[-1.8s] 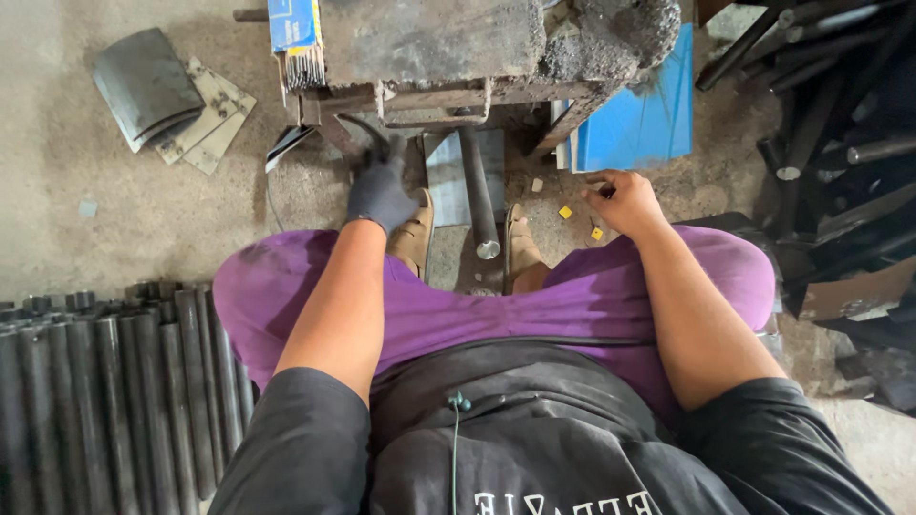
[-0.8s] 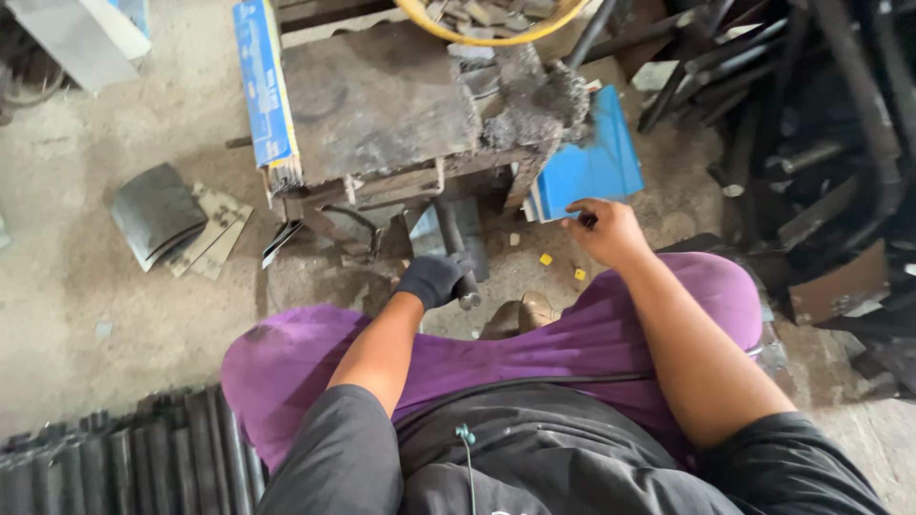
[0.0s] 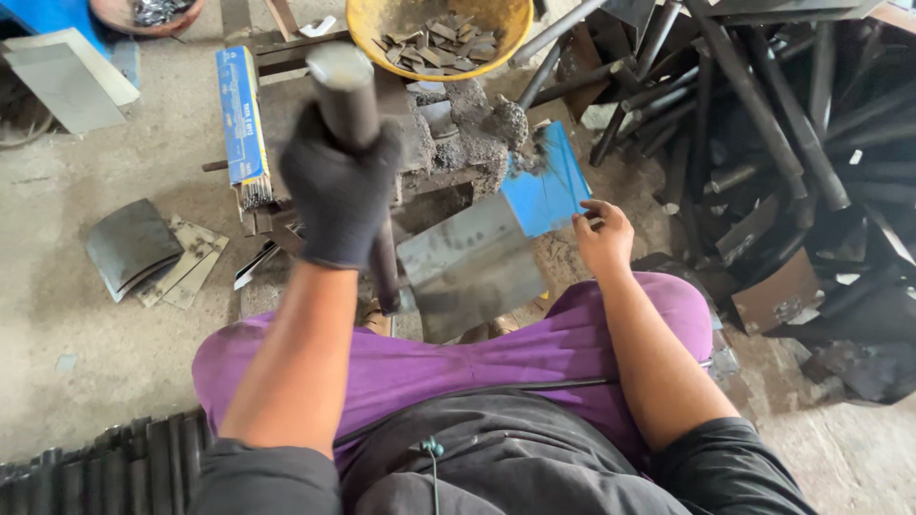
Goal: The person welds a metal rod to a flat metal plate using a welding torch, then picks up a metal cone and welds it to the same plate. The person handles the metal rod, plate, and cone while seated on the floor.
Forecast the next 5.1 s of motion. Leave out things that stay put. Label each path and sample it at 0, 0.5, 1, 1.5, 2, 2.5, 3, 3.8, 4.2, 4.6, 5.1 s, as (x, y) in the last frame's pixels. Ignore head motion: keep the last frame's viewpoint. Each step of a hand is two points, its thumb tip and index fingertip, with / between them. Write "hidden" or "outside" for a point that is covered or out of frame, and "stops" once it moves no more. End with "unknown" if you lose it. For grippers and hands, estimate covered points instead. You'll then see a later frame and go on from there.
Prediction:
metal pipe with attached flat plate: (394, 257) (391, 179) (363, 137) (376, 161) (382, 180) (384, 160) (369, 154) (369, 161) (370, 121) (364, 95) (361, 114)
left hand: (390, 122)/(354, 109) (360, 88)/(364, 94) (373, 79)/(370, 46) (400, 119)/(387, 64) (426, 115)/(414, 59) (388, 93)/(374, 65) (379, 94)/(354, 43) (391, 108)/(362, 39) (416, 110)/(374, 28) (372, 138)/(313, 71) (343, 158)/(334, 157)
right hand: (578, 216)/(583, 205) (570, 212)/(576, 200) (557, 215)/(564, 204) (546, 219)/(550, 207) (545, 218)/(550, 206) (539, 226)/(543, 213) (540, 226)/(544, 213) (537, 228)/(541, 215) (537, 229)/(540, 215) (544, 224)/(547, 208) (553, 107)/(553, 98)

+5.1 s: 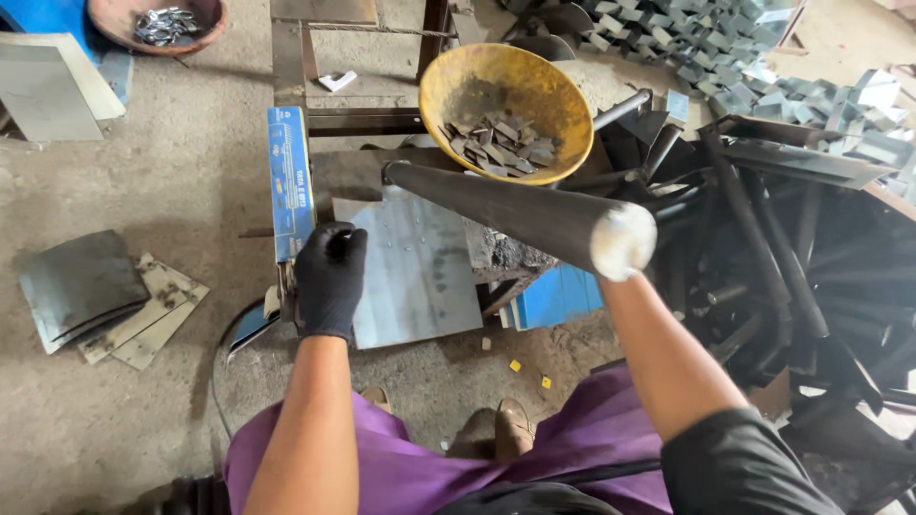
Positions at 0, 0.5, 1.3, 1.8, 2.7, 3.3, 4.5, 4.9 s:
small flat metal piece: hidden hidden (482, 298) (404, 294) (377, 283) (375, 278) (371, 239) (360, 217)
welding electrode holder with cable: hidden hidden hidden hidden (665, 245) (525, 255) (511, 270) (478, 287)
left hand: (361, 233)/(349, 231) (365, 233)/(353, 233) (482, 305)/(487, 303) (405, 299)/(410, 294) (382, 297)/(380, 289) (380, 294)/(377, 285) (373, 246)/(365, 248) (373, 230)/(357, 232)
right hand: (555, 208)/(552, 199) (510, 162)/(508, 144) (494, 296)/(497, 294) (678, 368)/(696, 365) (700, 246)/(662, 237) (502, 282)/(532, 242) (522, 257)/(507, 268) (491, 256)/(471, 263)

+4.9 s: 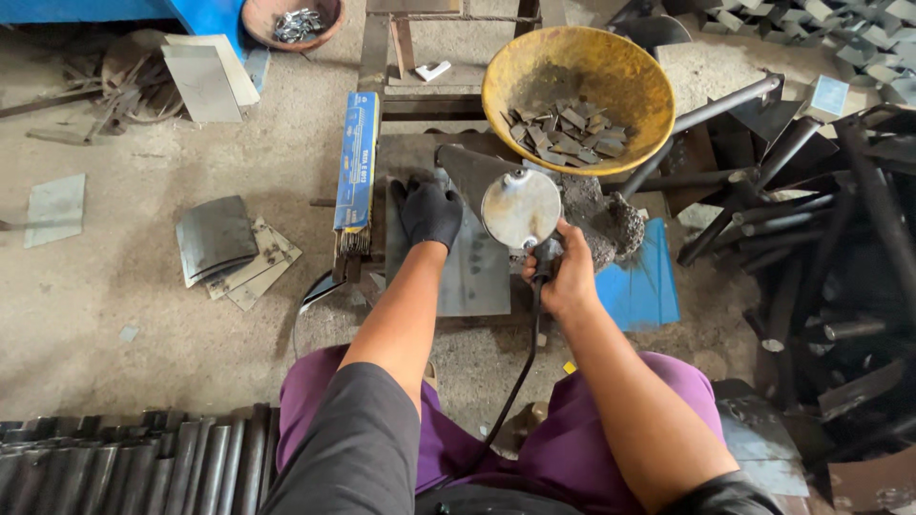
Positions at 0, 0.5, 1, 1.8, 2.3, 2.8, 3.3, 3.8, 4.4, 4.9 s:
welding electrode holder with cable: (545, 255) (528, 261) (511, 260) (503, 272) (516, 224) (507, 219) (513, 228) (509, 231) (504, 236) (503, 236)
left hand: (453, 190)/(439, 192) (453, 190)/(446, 182) (453, 188)/(445, 190) (454, 187)/(446, 189) (453, 192)/(455, 190) (460, 197)/(462, 193) (458, 197)/(458, 190) (454, 205)/(454, 195) (452, 195)/(456, 181) (427, 195)/(442, 176)
right hand: (563, 224)/(542, 230) (551, 224)/(522, 234) (525, 226)/(508, 231) (521, 230)/(508, 232) (520, 222)/(507, 221) (487, 234)/(517, 204) (513, 224)/(512, 221) (506, 228)/(511, 216) (510, 226)/(504, 236) (508, 230)/(504, 239)

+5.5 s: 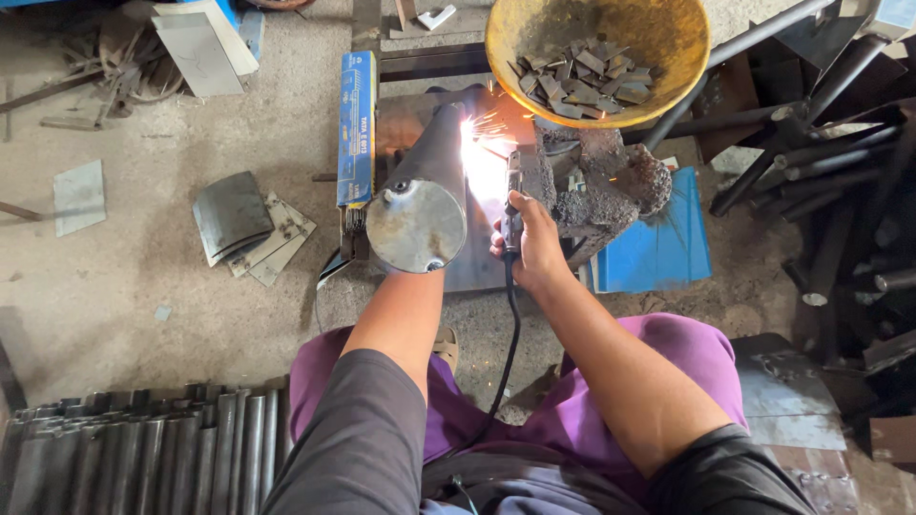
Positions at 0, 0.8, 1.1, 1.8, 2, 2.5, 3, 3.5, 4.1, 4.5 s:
metal pipe with attached flat plate: (437, 157) (437, 157) (437, 157) (453, 192) (417, 185) (399, 176) (400, 170) (397, 169) (393, 169) (388, 169)
welding electrode holder with cable: (512, 205) (534, 197) (534, 198) (536, 189) (527, 188) (507, 194) (493, 196) (500, 193) (493, 196) (493, 198)
left hand: (459, 164)/(459, 153) (466, 165)/(458, 154) (466, 171)/(454, 160) (468, 183)/(451, 124) (453, 149)/(442, 130) (430, 134)/(418, 126) (435, 163)/(424, 130) (434, 149)/(428, 132) (435, 152)/(429, 135) (432, 159)/(425, 150)
right hand: (516, 195)/(512, 205) (536, 186)/(533, 194) (542, 185)/(536, 190) (526, 192)/(542, 178) (508, 203)/(536, 177) (483, 231)/(521, 185) (474, 237)/(511, 185) (477, 229)/(510, 185) (473, 237)/(508, 188) (473, 237)/(505, 191)

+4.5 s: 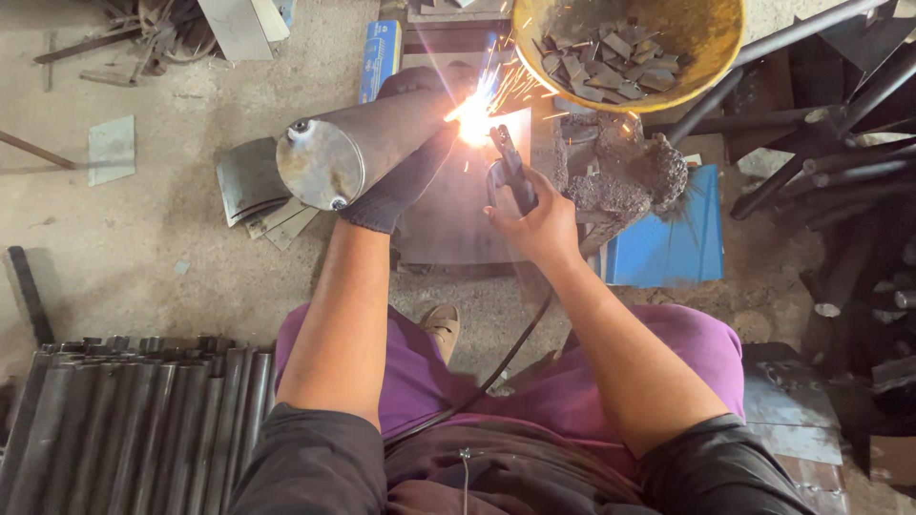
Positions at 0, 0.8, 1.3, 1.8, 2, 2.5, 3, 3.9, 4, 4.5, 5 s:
welding electrode holder with cable: (512, 173) (512, 174) (510, 176) (509, 177) (509, 177) (510, 176) (513, 177) (512, 172) (513, 173) (540, 165) (531, 172)
right hand: (489, 211)/(526, 167) (490, 212)/(526, 167) (487, 213)/(522, 172) (488, 215)/(523, 170) (487, 215)/(520, 173) (490, 213)/(520, 176) (493, 210)/(524, 174) (494, 212)/(518, 173) (492, 207)/(522, 166) (546, 156)/(537, 164) (544, 154)/(526, 169)

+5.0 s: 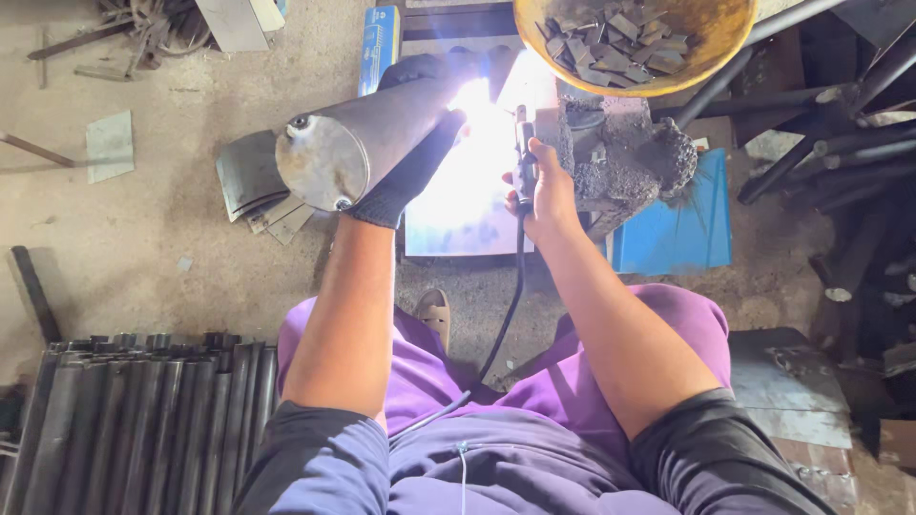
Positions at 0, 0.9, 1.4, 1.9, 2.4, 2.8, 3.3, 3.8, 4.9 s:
metal pipe with attached flat plate: (404, 119) (425, 104) (513, 94) (544, 78) (543, 83) (548, 77) (542, 92) (547, 84) (547, 77)
small flat metal piece: (465, 113) (467, 110) (480, 112) (483, 117) hidden hidden hidden hidden hidden
welding electrode holder with cable: (525, 162) (543, 157) (531, 161) (492, 177) (494, 181) (506, 178) (530, 183) (520, 195) (506, 181)
left hand: (462, 122)/(451, 101) (456, 121)/(435, 91) (437, 206)/(429, 208) (491, 232)/(482, 243) (498, 240)/(490, 248) (497, 238)/(491, 237) (499, 232)/(496, 237) (494, 234)/(491, 235) (494, 239)/(495, 236)
right hand: (537, 143)/(520, 159) (559, 142)/(541, 152) (536, 195)/(545, 155) (511, 205)/(504, 178) (512, 206)/(501, 186) (518, 202)/(522, 178) (535, 201)/(528, 178) (529, 204)/(529, 185) (522, 205)/(526, 179)

